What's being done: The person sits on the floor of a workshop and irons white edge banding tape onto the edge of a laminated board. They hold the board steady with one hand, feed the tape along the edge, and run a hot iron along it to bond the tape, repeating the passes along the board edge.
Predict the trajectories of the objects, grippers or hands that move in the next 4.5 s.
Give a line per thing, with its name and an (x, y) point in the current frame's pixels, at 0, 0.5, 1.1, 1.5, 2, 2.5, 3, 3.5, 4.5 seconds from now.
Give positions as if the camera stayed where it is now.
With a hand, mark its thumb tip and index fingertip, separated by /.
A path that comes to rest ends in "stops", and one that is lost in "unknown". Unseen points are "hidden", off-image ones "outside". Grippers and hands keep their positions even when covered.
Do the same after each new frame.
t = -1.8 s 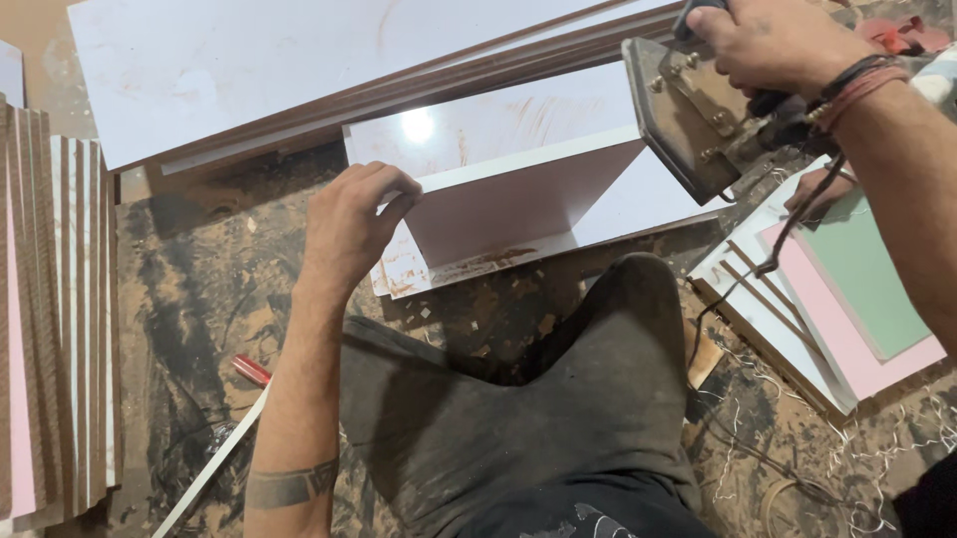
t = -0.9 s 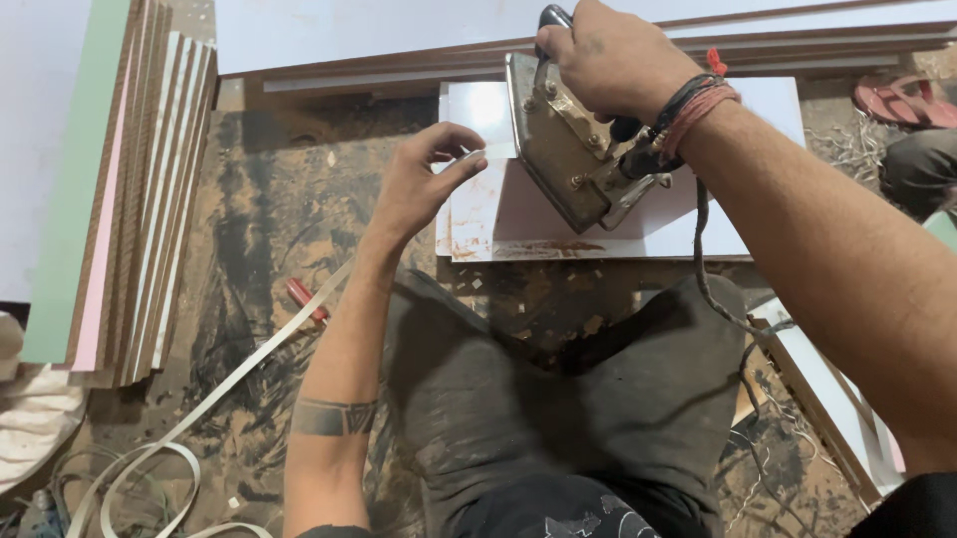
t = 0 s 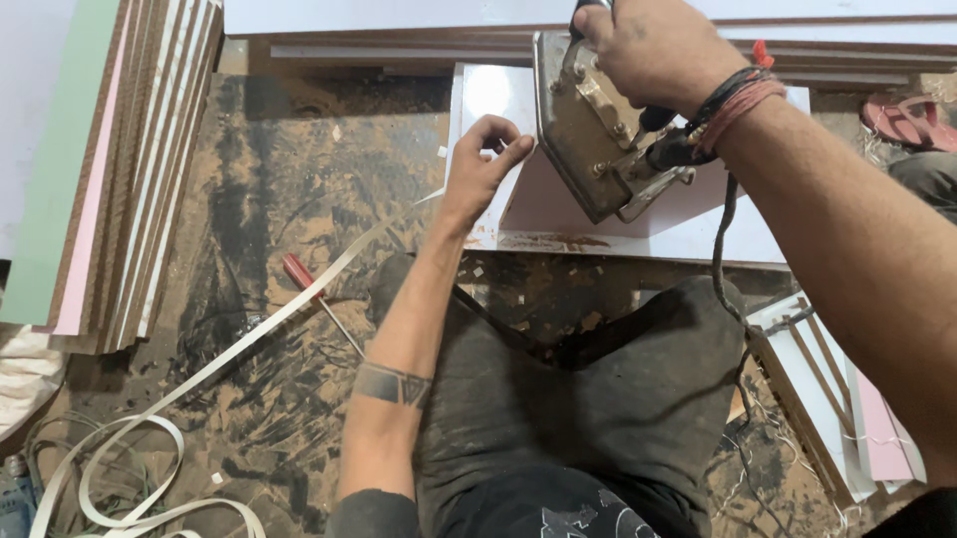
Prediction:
metal clothes iron with black handle: (604, 129) (615, 122) (726, 130) (881, 146) (599, 140) (873, 152) (920, 530) (792, 393) (773, 372)
pink laminated board with white edge: (561, 209) (573, 209) (594, 190) (618, 190) (624, 204) (608, 192) (594, 176) (597, 185) (608, 189)
white edge banding tape: (307, 296) (312, 287) (328, 281) (354, 268) (328, 283) (337, 284) (375, 299) (474, 240) (381, 298)
left hand: (529, 142)/(516, 141) (531, 155)/(529, 145) (529, 157)/(527, 128) (526, 158)/(525, 134) (514, 159)/(517, 138) (513, 157)/(513, 135) (478, 151)/(480, 140) (488, 158)/(483, 142) (492, 156)/(493, 146)
right hand: (595, 37)/(604, 32) (580, 14)/(612, 17) (699, 44)/(724, 49) (874, 58)/(886, 74) (519, 47)/(555, 34) (821, 102)/(801, 56) (836, 470)/(845, 485) (713, 328)/(719, 327) (779, 464)/(802, 469)

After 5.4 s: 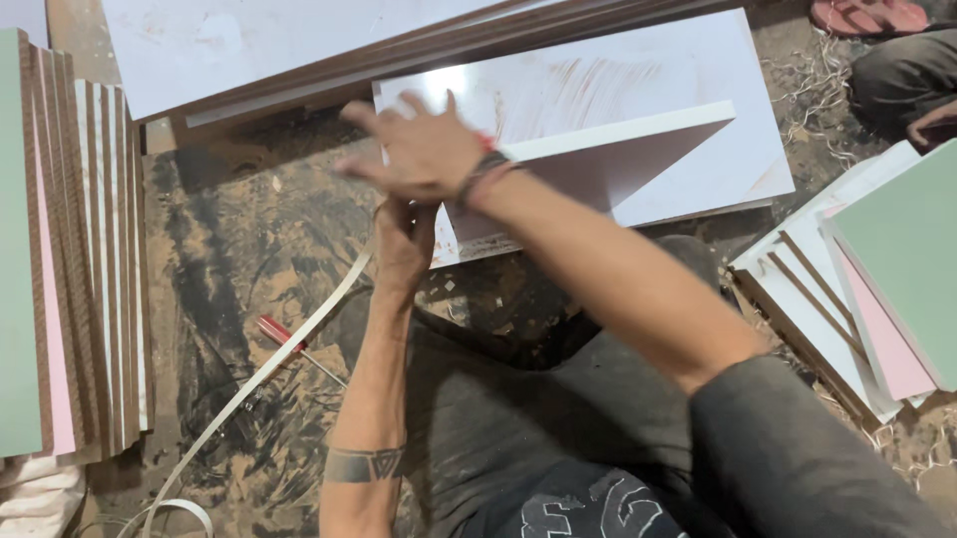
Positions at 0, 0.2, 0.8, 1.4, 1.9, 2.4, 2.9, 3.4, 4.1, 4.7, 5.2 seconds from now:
pink laminated board with white edge: (583, 176) (585, 165) (604, 170) (572, 192) (609, 188) (569, 189) (610, 174) (530, 166) (542, 196) (573, 180) (581, 180)
white edge banding tape: (296, 339) (284, 347) (288, 343) (308, 355) (308, 352) (309, 352) (297, 362) (282, 384) (248, 331) (336, 262) (372, 219)
left hand: (432, 196)/(432, 185) (435, 190)/(435, 177) (436, 193)/(430, 164) (454, 192)/(448, 166) (447, 202)/(441, 187) (460, 178)/(452, 153) (456, 192)/(447, 164) (411, 212)/(409, 194) (418, 200)/(410, 186) (540, 182)/(546, 151) (560, 165)/(559, 156)
right hand: (341, 172)/(354, 106) (371, 182)/(362, 114) (407, 232)/(383, 136) (676, 65)/(659, 69) (361, 204)/(347, 131) (684, 148)/(679, 57) (420, 242)/(377, 163) (598, 122)/(590, 86) (663, 143)/(665, 120) (652, 134)/(658, 114) (707, 277)/(723, 267)

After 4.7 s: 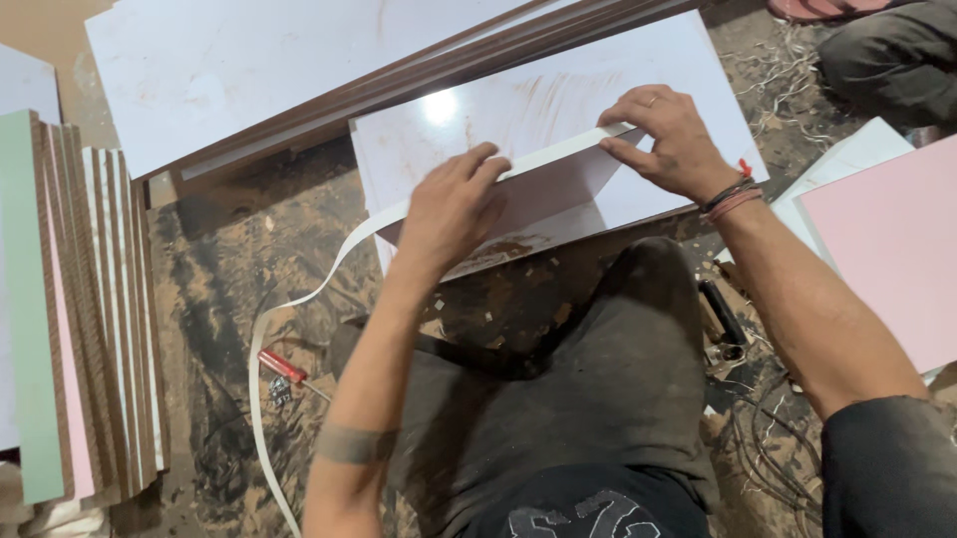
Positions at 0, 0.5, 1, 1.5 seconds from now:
metal clothes iron with black handle: (721, 323) (725, 328) (757, 267) (704, 105)
white edge banding tape: (311, 294) (340, 251) (345, 249) (336, 259)
left hand: (497, 199)/(499, 170) (515, 182)/(514, 173) (523, 177)/(525, 170) (523, 170)/(525, 161)
right hand: (601, 142)/(605, 123) (691, 273)/(708, 261) (760, 213)/(770, 223) (705, 23)/(728, 18)

